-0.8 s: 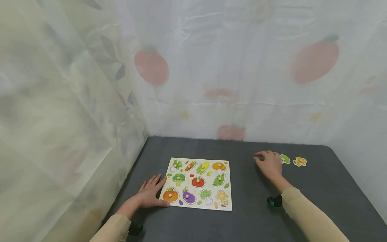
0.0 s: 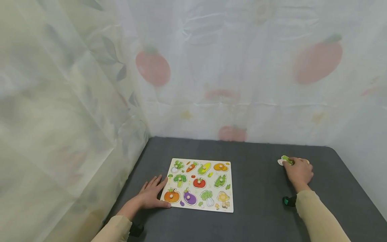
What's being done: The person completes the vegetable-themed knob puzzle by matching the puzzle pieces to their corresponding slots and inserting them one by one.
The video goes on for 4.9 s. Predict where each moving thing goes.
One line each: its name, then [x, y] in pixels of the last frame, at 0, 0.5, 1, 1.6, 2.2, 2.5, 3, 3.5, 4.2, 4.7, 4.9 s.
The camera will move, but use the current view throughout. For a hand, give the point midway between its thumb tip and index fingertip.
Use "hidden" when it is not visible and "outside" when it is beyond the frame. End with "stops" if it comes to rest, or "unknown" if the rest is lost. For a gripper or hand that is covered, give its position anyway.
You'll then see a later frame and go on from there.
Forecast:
green and white cabbage puzzle piece: [285, 161] [284, 160] [285, 160] [283, 160] [252, 157] [238, 161] [217, 180] [209, 198] stops
right hand: [285, 161] [286, 161] [286, 162] [285, 161] [252, 159] [237, 164] [215, 182] [206, 199] stops

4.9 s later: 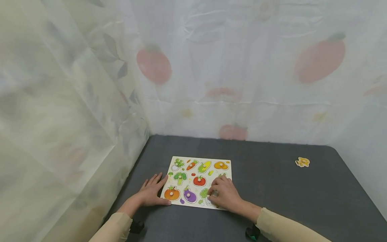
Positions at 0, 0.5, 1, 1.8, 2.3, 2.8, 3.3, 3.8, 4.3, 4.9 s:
yellow-orange mushroom puzzle piece: [302, 162] [302, 162] [302, 162] [302, 162] [302, 161] [288, 159] [250, 168] [229, 187] [224, 196] [223, 197]
right hand: [204, 198] [237, 167] [292, 159] [307, 164] [308, 164] [289, 159] [247, 169] [226, 188] [221, 197] [219, 199]

